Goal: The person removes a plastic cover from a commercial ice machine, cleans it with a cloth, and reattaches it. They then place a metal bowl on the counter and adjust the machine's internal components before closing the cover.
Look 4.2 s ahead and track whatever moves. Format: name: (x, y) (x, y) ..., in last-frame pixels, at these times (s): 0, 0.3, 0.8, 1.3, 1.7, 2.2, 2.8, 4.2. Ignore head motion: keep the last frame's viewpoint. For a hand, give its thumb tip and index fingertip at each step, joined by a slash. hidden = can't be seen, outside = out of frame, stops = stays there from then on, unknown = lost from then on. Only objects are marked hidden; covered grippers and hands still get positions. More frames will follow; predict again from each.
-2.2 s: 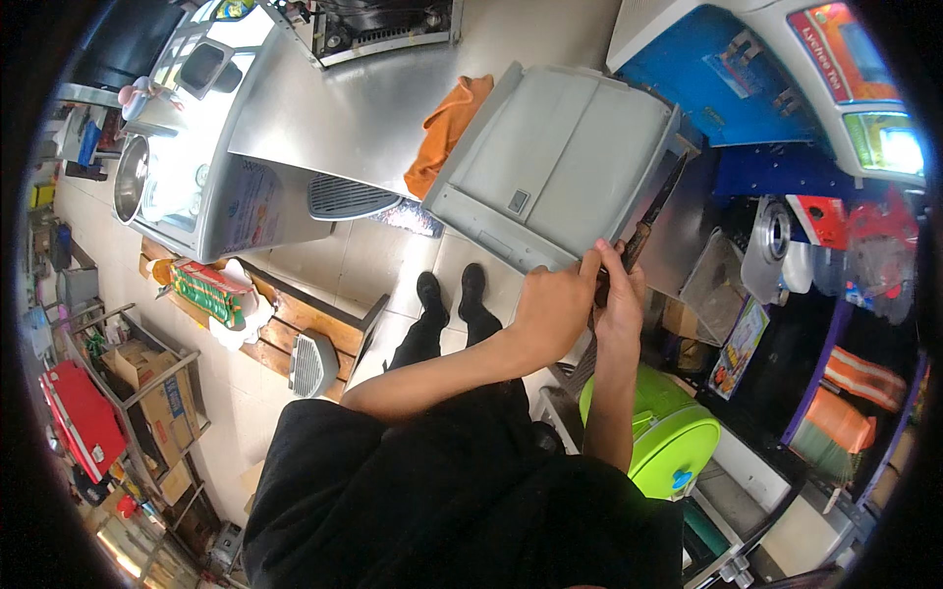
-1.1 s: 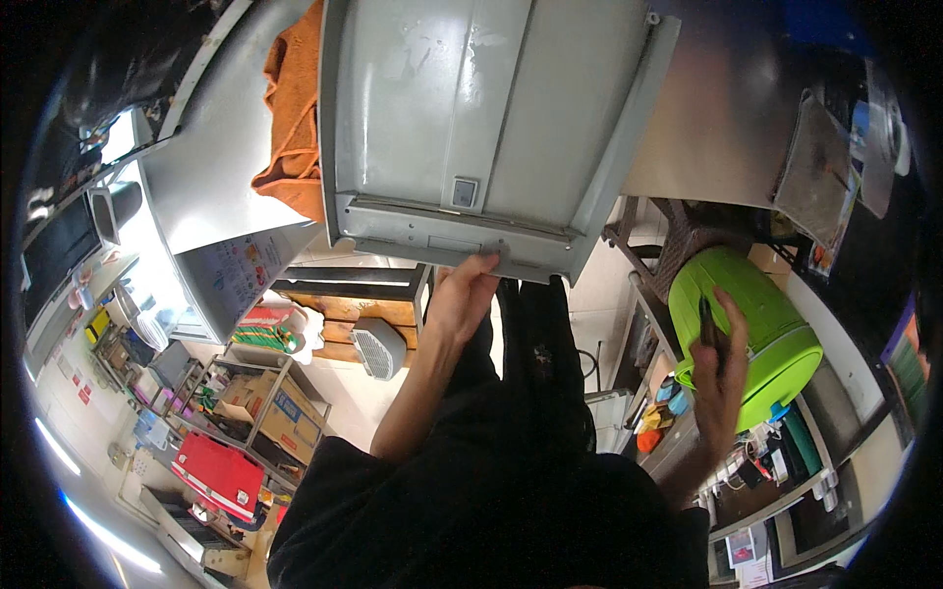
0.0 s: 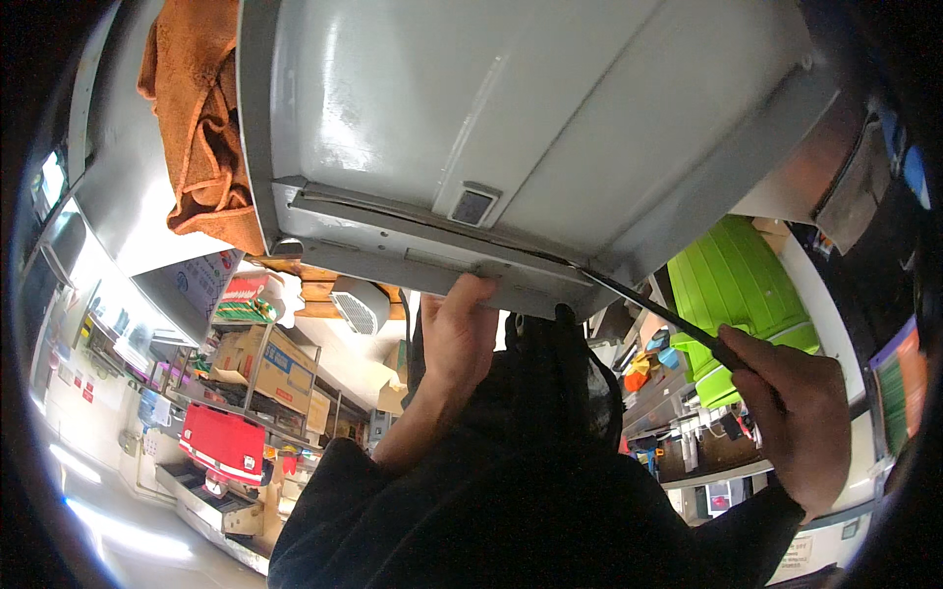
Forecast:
grey plastic machine cover: (508, 147) (504, 133) (512, 141) (503, 144) (493, 143) (496, 140) (493, 146) (531, 111)
long dark knife: (670, 318) (812, 257) (713, 227) (710, 225) (707, 224) (705, 224) (731, 226) (575, 276)
left hand: (483, 282)/(474, 239) (486, 268)/(478, 225) (511, 276)/(507, 233) (538, 295)/(549, 253) (525, 293)/(528, 264) (550, 280)/(553, 241) (554, 297)/(549, 270) (409, 276)/(441, 227)
right hand: (749, 376)/(745, 339) (766, 346)/(783, 334) (619, 264)/(633, 266) (607, 273)/(631, 285) (607, 272)/(614, 270) (603, 268)/(611, 264) (650, 277)/(660, 271) (701, 366)/(681, 300)

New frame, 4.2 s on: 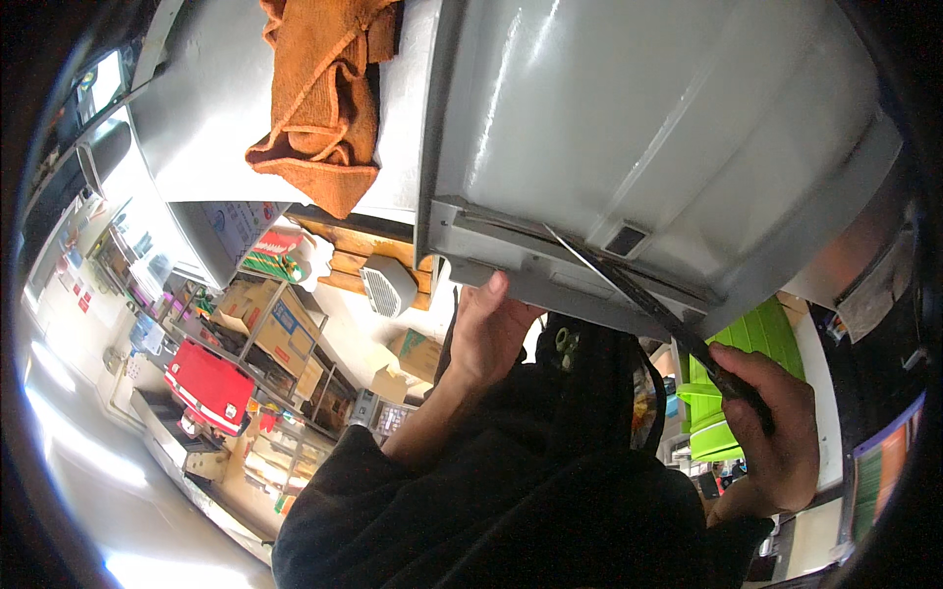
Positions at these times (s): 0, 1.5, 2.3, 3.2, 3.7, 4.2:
grey plastic machine cover: (634, 155) (610, 110) (629, 149) (609, 159) (597, 161) (585, 155)
long dark knife: (660, 314) (861, 242) (860, 260) stops
left hand: (491, 276)/(521, 237) (453, 239)/(468, 202) (485, 260)/(509, 229) (451, 254)/(474, 234) stops
right hand: (731, 410)/(727, 352) (844, 276)/(855, 276) (715, 303)/(713, 272) (713, 314)/(700, 273) (701, 306)/(678, 279) (720, 304)/(688, 265)

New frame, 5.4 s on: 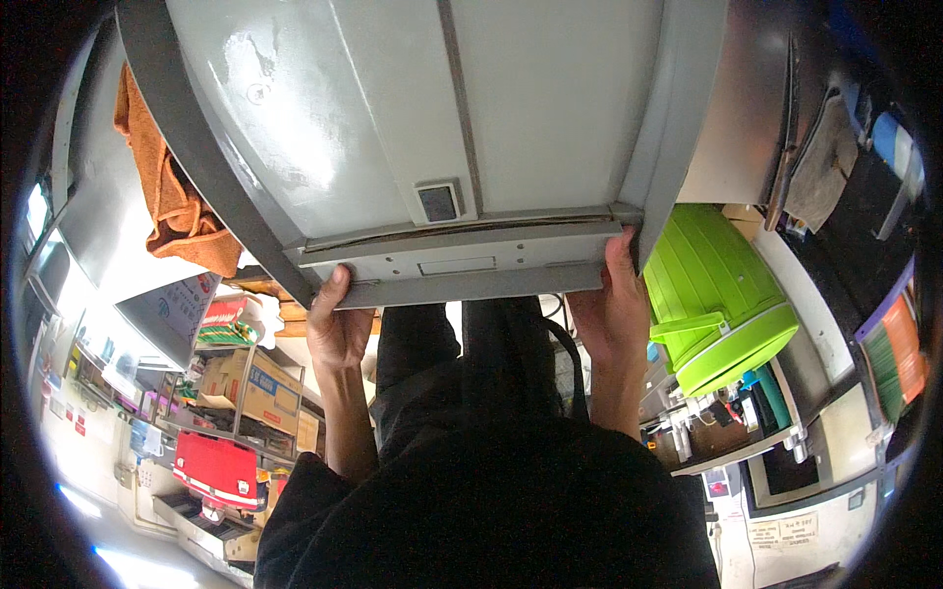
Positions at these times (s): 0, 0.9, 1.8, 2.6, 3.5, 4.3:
grey plastic machine cover: (442, 140) (390, 236) (332, 244) (366, 230) (411, 215) (423, 185)
left hand: (331, 275)/(341, 239) (475, 457)/(474, 348) (441, 396)/(442, 331) (458, 392)/(450, 361) (460, 391)/(450, 346) (445, 364)/(439, 324)
right hand: (621, 232)/(595, 212) (589, 370)/(599, 337) (588, 441)/(592, 426) (556, 397)/(568, 401) (563, 375)/(565, 364) (518, 359)/(531, 344)

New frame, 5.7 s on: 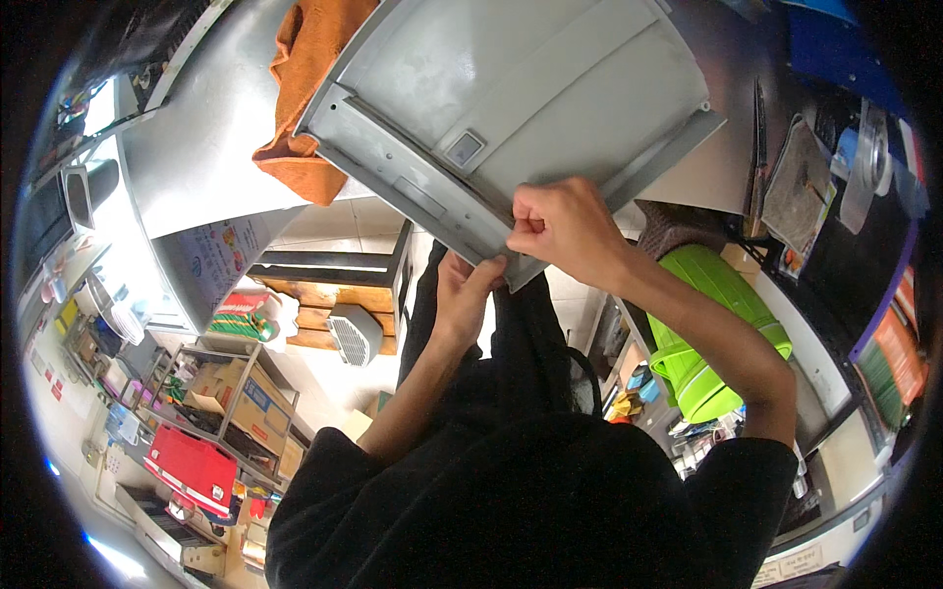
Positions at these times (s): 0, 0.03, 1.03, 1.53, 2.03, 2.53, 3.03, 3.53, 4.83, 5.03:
grey plastic machine cover: (508, 115) (509, 114) (510, 116) (517, 110) (517, 115) (504, 135) (501, 151) (510, 192) (499, 217) (519, 226)
left hand: (501, 255)/(497, 240) (501, 255)/(497, 240) (498, 249)/(493, 221) (490, 240)/(492, 211) (476, 239)/(477, 207) (461, 247)/(468, 216) (411, 227)/(406, 192) (358, 168)/(370, 157) (355, 188)/(343, 133) (384, 188)/(373, 139)
right hand: (520, 229)/(535, 222) (520, 228)/(534, 222) (530, 239)/(530, 228) (516, 237)/(527, 228) (516, 245)/(526, 213) (541, 152)/(523, 101) (512, 144)/(503, 97) (445, 52)/(513, 61) (488, 91)/(519, 60) (498, 100)/(525, 64)

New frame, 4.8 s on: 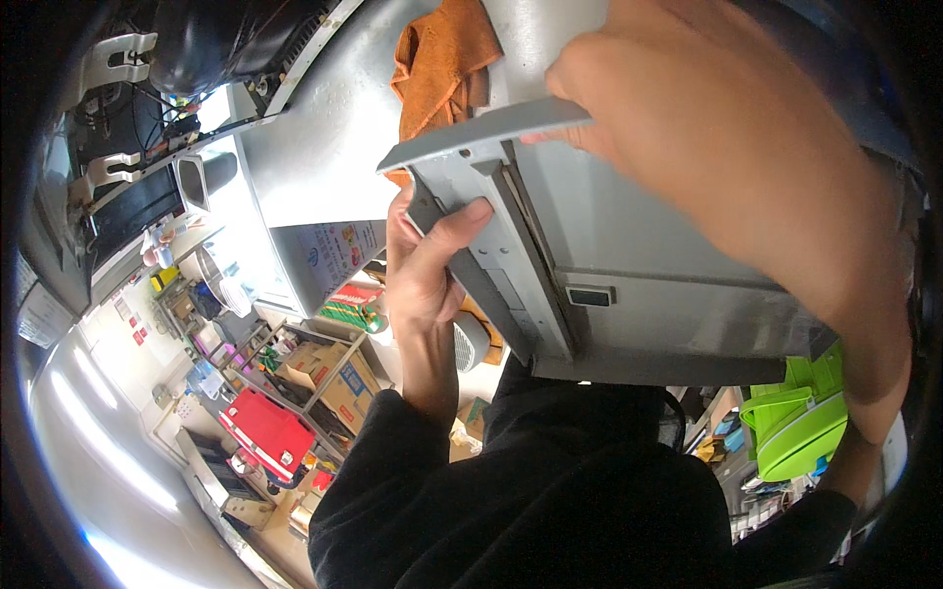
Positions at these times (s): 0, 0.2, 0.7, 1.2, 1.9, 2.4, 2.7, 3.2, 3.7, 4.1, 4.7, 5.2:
grey plastic machine cover: (611, 258) (630, 267) (632, 364) (616, 402) (621, 407) (610, 396) (597, 382) (610, 387) (609, 389) (609, 391) (606, 388) (602, 379)
left hand: (480, 215)/(469, 162) (507, 216)/(498, 168) (523, 291)/(531, 277) (515, 350)/(523, 332) (525, 342)/(535, 321) (518, 355)/(529, 320) (514, 357)/(520, 317) (508, 368)/(524, 325) (508, 376)/(521, 329) (515, 379)/(526, 331) (514, 374)/(525, 328) (512, 365)/(521, 322)
right hand: (604, 137)/(632, 104) (614, 144)/(638, 107) (587, 262)/(627, 245) (580, 316)/(613, 293) (589, 316)/(617, 299) (566, 338)/(569, 324) (558, 341)/(558, 324) (554, 343)/(556, 330) (548, 347)/(557, 337) (544, 349)/(559, 340) (551, 347)/(562, 332) (550, 344)/(554, 326)

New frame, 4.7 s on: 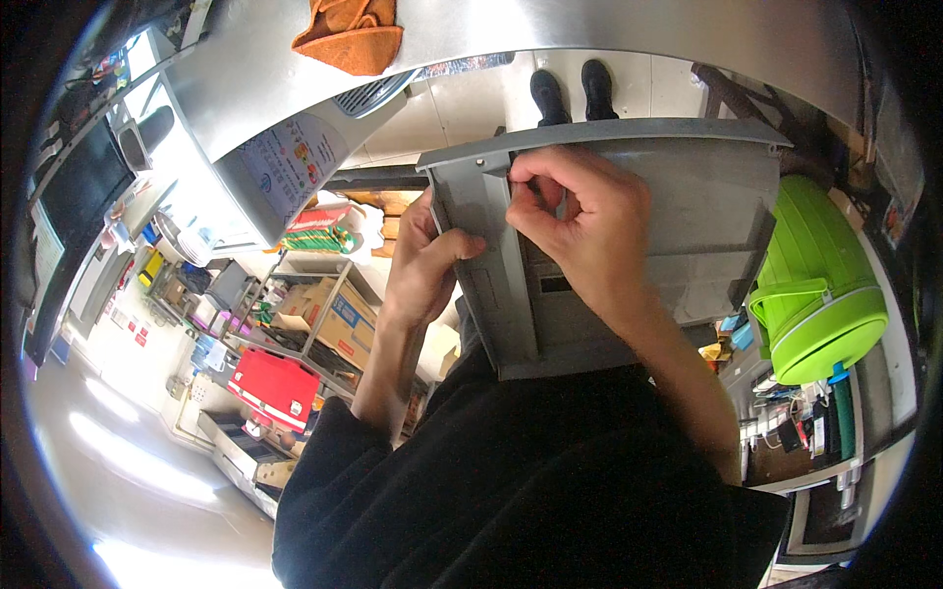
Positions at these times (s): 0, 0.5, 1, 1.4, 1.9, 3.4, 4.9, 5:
grey plastic machine cover: (597, 250) (590, 238) (593, 234) (592, 235) (595, 239) (608, 256) (609, 253) (616, 251)
left hand: (478, 245)/(483, 188) (473, 234)/(477, 180) (473, 235)/(484, 187) (476, 237)/(485, 187) (472, 241)/(486, 195) (505, 275)/(508, 256) (503, 266)/(509, 245) (502, 263)/(510, 243)
right hand: (516, 200)/(526, 178) (514, 196)/(515, 172) (522, 176)/(523, 158) (516, 178)/(516, 167) (507, 179)/(518, 174) (613, 149)/(648, 137) (603, 136)/(635, 111) (572, 221)/(593, 189)

